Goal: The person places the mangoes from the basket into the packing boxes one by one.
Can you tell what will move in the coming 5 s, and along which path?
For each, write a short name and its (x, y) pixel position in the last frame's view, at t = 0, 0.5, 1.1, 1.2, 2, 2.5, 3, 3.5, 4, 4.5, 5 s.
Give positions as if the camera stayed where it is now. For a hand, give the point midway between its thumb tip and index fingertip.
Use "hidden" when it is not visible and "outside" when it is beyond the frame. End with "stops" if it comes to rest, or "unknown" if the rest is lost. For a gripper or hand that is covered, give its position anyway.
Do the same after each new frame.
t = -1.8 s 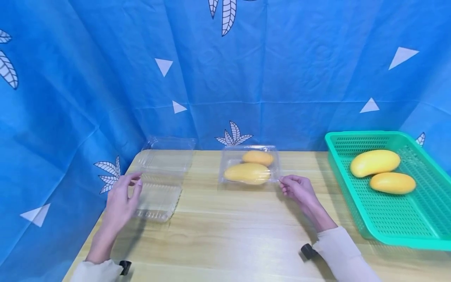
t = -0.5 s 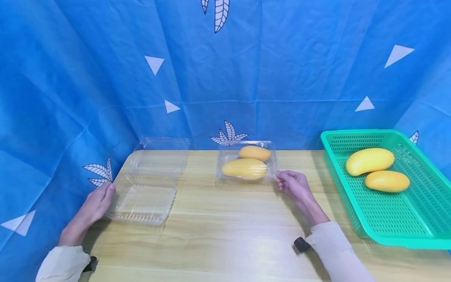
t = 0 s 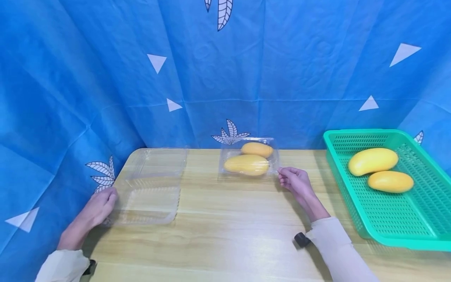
clear plastic box holding two mangoes: (249, 158) (248, 158) (248, 156) (247, 156) (244, 155) (235, 154) (218, 154) (198, 155) (185, 155) stops
clear plastic clamshell box: (151, 186) (154, 188) (167, 207) (168, 208) (179, 220) (182, 224) (186, 227) (190, 228) (195, 228) (206, 226) (224, 225)
left hand: (110, 197) (113, 202) (123, 215) (124, 216) (131, 232) (136, 238) (138, 241) (140, 243) (148, 243) (162, 241) (180, 241)
right hand: (276, 171) (275, 171) (273, 168) (273, 167) (270, 166) (259, 166) (241, 165) (220, 165) (206, 166) (210, 164) (230, 163)

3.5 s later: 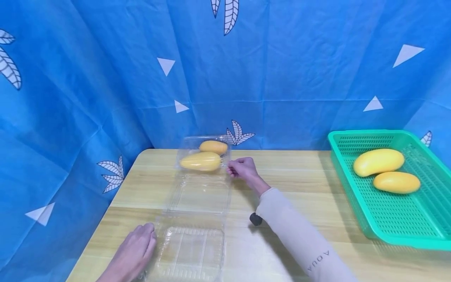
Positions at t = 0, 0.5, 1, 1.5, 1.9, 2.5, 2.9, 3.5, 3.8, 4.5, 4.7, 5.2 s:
clear plastic box holding two mangoes: (204, 155) (191, 155) stops
clear plastic clamshell box: (196, 226) (201, 226) (212, 225) (229, 223) (245, 218) (251, 201) (253, 192) (253, 186) stops
large yellow mango: (378, 161) (378, 161) (378, 161) (378, 161) (378, 161) (378, 161) (378, 161) (378, 161) (378, 161) (370, 160) (368, 159) (370, 156)
left hand: (149, 240) (156, 240) (169, 238) (187, 238) (204, 229) (215, 208) (219, 195) (219, 186) (219, 187) (220, 188) stops
right hand: (226, 165) (212, 166) (216, 164) (236, 163) (249, 164) (278, 153) (311, 143) (358, 143) (368, 149) (372, 161) (374, 160) (375, 158)

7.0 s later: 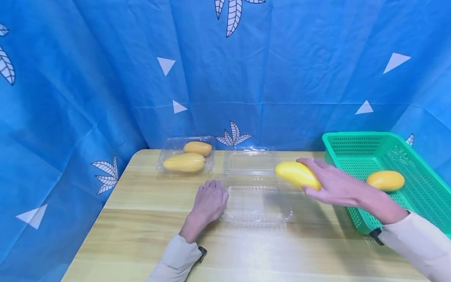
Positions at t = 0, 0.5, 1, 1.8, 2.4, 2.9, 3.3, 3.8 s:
large yellow mango: (299, 176) (281, 184) (265, 195) (254, 207) stops
right hand: (297, 176) (279, 185) (263, 194) (251, 205) (252, 205) (254, 199) (272, 176) (313, 152)

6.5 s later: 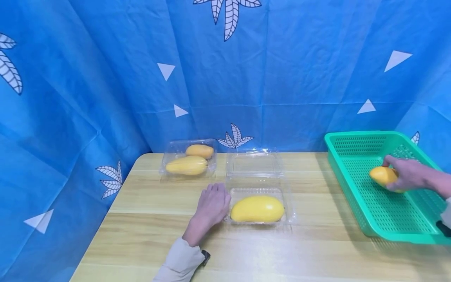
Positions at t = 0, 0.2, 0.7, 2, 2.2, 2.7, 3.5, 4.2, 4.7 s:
small orange-yellow mango: (386, 178) (386, 175) (383, 162) (314, 163) (303, 162) (284, 167) (264, 179) (251, 187) (248, 188)
right hand: (385, 179) (383, 177) (377, 161) (302, 159) (292, 157) (278, 162) (260, 180) (253, 187) (259, 180)

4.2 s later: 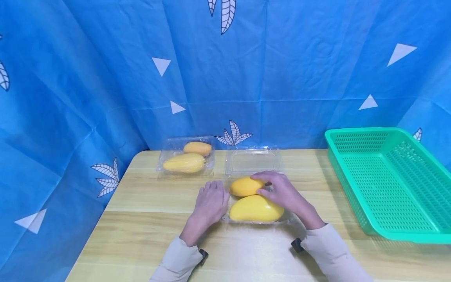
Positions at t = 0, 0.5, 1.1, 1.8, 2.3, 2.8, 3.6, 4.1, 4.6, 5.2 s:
left hand: (220, 194) (220, 194) (220, 194) (221, 194) (222, 192) (224, 189) (224, 183) (218, 189) (219, 208) (220, 208)
right hand: (251, 186) (257, 179) (285, 163) (279, 170) (282, 165) (282, 160) (281, 163) (281, 166) (282, 168) (291, 164)

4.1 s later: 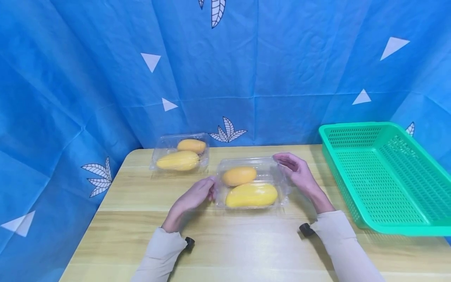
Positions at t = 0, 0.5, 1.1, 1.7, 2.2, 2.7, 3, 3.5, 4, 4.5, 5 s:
clear plastic clamshell box: (252, 183) (251, 186) (251, 186) (252, 186) (252, 186) (251, 186) (252, 185) (251, 184) (251, 181) (249, 178) (248, 174)
left hand: (212, 187) (213, 206) (214, 206) (215, 205) (214, 206) (214, 206) (215, 205) (216, 204) (216, 203) (215, 199) (214, 192)
right hand: (275, 162) (276, 165) (285, 160) (263, 177) (234, 219) (224, 217) (223, 211) (219, 205) (220, 204) (224, 203) (249, 198)

